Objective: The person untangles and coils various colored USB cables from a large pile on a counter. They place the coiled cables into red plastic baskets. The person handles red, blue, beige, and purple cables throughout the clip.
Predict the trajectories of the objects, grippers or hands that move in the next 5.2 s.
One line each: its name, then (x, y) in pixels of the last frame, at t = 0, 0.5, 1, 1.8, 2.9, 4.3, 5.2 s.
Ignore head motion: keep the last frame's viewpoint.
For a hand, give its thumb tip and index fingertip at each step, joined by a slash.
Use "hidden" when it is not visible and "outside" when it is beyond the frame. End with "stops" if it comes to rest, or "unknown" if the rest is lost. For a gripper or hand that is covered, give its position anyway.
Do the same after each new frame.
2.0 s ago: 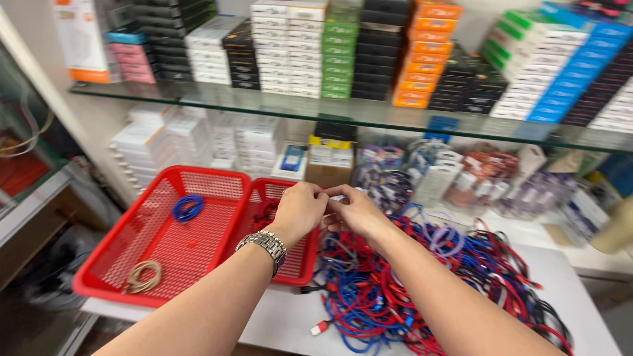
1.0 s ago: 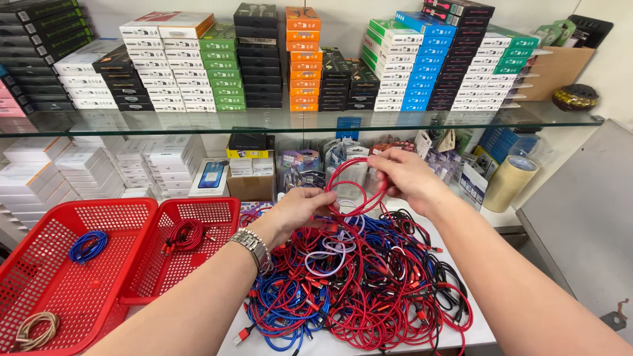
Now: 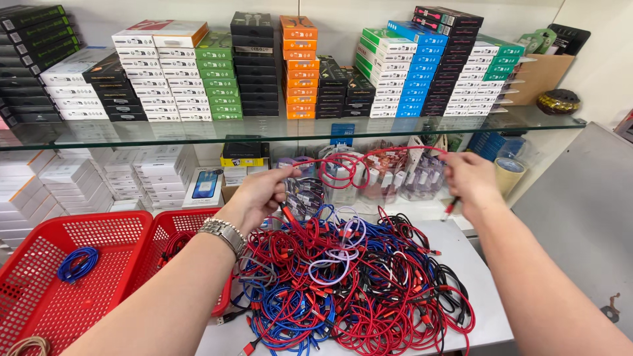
red braided USB cable: (344, 168) (347, 199) (346, 189) (331, 183) (324, 188) (374, 189) (376, 171)
left hand: (290, 167)/(300, 174) (341, 190)/(344, 220) (327, 184)/(335, 196) (323, 168)/(328, 177) (297, 180)/(305, 182) (350, 189)/(355, 198) (347, 172)/(354, 190)
right hand: (445, 156)/(440, 158) (373, 161)/(365, 161) (364, 225)/(363, 223) (361, 188)/(355, 204) (393, 195)/(387, 205) (407, 190)/(399, 194) (422, 176)/(411, 177)

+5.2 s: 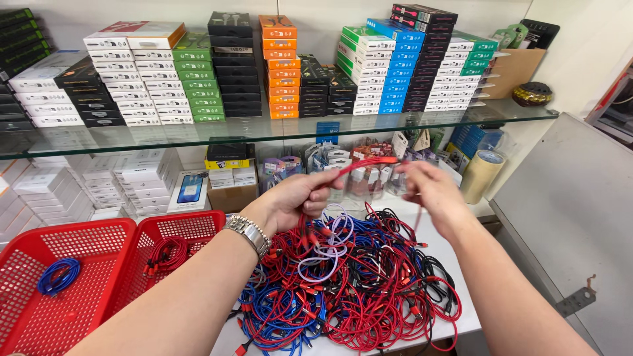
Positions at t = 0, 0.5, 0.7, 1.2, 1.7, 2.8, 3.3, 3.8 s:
red braided USB cable: (361, 166) (324, 180) (303, 178) (320, 171) (327, 167) (333, 182) (363, 185) (324, 190)
left hand: (333, 168)/(340, 186) (326, 131)/(336, 136) (311, 158)/(318, 167) (288, 140)/(297, 149) (302, 140)/(313, 138) (334, 148)/(347, 153) (357, 167)/(366, 189) (339, 166)/(350, 175)
right hand: (407, 170)/(396, 172) (311, 241)/(298, 259) (335, 216)/(329, 235) (392, 224)/(387, 234) (368, 202)/(358, 208) (319, 248)/(299, 258) (401, 160)/(393, 169) (354, 223)/(334, 238)

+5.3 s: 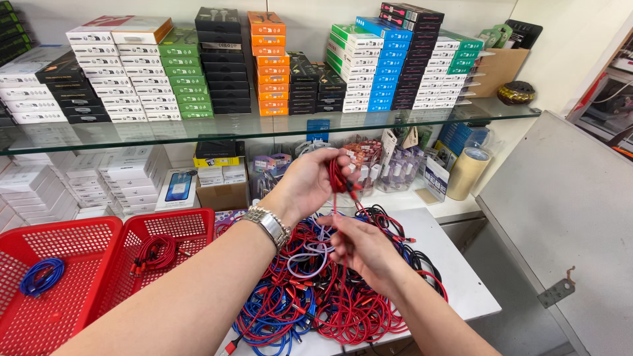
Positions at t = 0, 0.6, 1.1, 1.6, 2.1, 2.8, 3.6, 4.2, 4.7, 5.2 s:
red braided USB cable: (339, 180) (345, 197) (324, 174) (335, 203) (329, 198) (252, 211) (189, 241) (192, 244) stops
light purple USB cable: (311, 254) (311, 254) (311, 254) (311, 254) (311, 254) (311, 254) (311, 254) (311, 254) (311, 254) (325, 234)
left hand: (339, 150)/(349, 157) (348, 170)/(350, 188) (331, 170)/(326, 177) (348, 181)/(350, 196) (329, 185)/(335, 192) (228, 204)/(238, 206) (182, 244)/(177, 243) (195, 213)/(192, 215) (278, 196)/(276, 198) (315, 224)/(314, 223)
right hand: (338, 218)/(322, 221) (392, 192)/(390, 196) (333, 208)/(331, 209) (343, 197)/(338, 198) (333, 189)/(338, 191) (261, 208)/(263, 201) (197, 224)/(198, 227) (201, 212)/(204, 209) (325, 224)/(327, 217) (363, 238)/(365, 244)

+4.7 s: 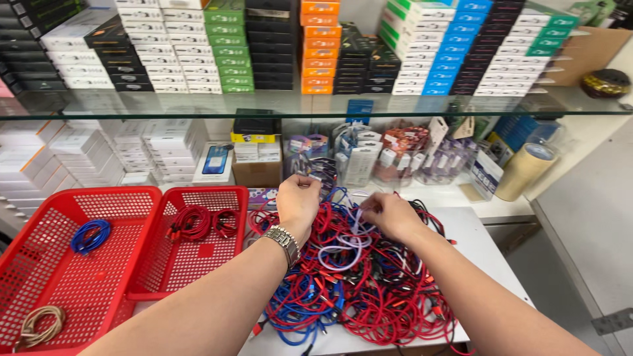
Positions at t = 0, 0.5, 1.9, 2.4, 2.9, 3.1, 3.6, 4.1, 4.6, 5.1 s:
light purple USB cable: (345, 244) (360, 226) (383, 182) (364, 191) (355, 193) (371, 184) (369, 234) (351, 206) (420, 194) (410, 203)
left hand: (317, 182)/(315, 183) (354, 215)/(351, 214) (350, 173)/(353, 169) (362, 168)/(352, 156) (355, 167)/(370, 156) (335, 155)/(344, 156) (373, 180)/(371, 206) (353, 192)/(349, 200) (363, 198)/(360, 184) (394, 194)/(394, 216)
right hand: (363, 216)/(366, 208) (404, 236)/(405, 242) (509, 198)/(495, 208) (410, 207)/(401, 207) (360, 206)/(369, 194) (413, 169)/(403, 174) (393, 234)/(385, 214) (378, 166)/(367, 171) (488, 127)/(482, 154) (495, 125)/(484, 147)

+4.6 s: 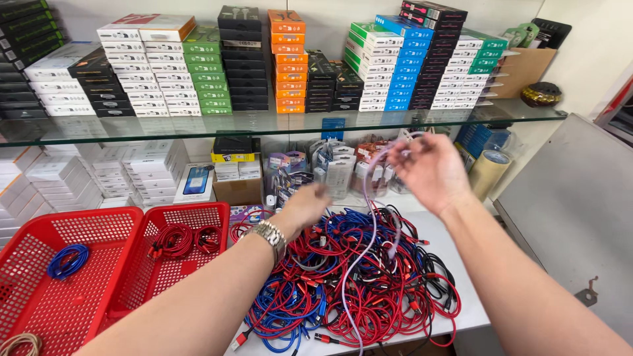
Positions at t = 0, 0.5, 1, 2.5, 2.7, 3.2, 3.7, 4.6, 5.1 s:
light purple USB cable: (378, 193) (371, 201) (338, 200) (318, 200) (297, 207) (346, 195) (307, 189) (348, 195) (304, 195)
left hand: (331, 202)/(329, 191) (356, 195)/(359, 215) (325, 172)/(336, 183) (295, 144)/(307, 147) (301, 152)/(316, 163) (336, 171)/(348, 193) (303, 154)/(324, 163) (343, 167)/(357, 189) (305, 163)/(321, 178)
right hand: (427, 131)/(424, 154) (431, 129)/(426, 149) (353, 207)/(353, 181) (327, 243)/(323, 249) (309, 247)/(294, 268) (382, 166)/(378, 174) (327, 216)/(316, 241) (370, 170)/(361, 176) (338, 210)/(322, 217)

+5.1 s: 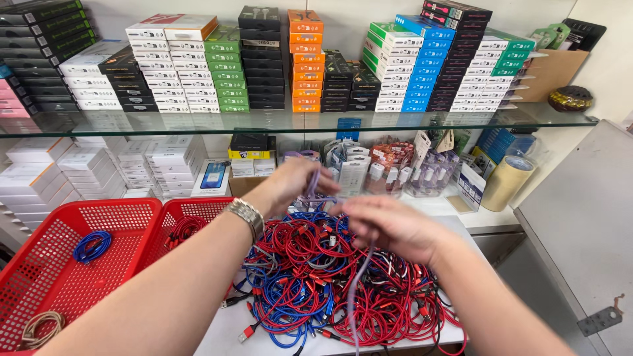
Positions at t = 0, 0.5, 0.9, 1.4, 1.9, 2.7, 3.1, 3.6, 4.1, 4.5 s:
light purple USB cable: (316, 193) (350, 195) (323, 186) (350, 201) (336, 176) (342, 160) (320, 184) (331, 214) (345, 201) (349, 193)
left hand: (318, 161)/(334, 176) (354, 164)/(364, 184) (327, 153)/(338, 166) (353, 181)/(353, 198) (330, 143)/(344, 152) (326, 126)/(329, 136) (330, 182)/(320, 187) (334, 186)/(336, 198) (338, 194)/(342, 201) (334, 186)/(343, 190)
right hand: (350, 209)/(333, 216) (385, 176)/(377, 186) (330, 226)/(315, 239) (376, 187)/(372, 192) (339, 224)/(322, 234) (377, 191)/(371, 191) (323, 218)/(328, 226) (347, 191)/(336, 191) (359, 186)/(352, 188) (371, 187)/(363, 184)

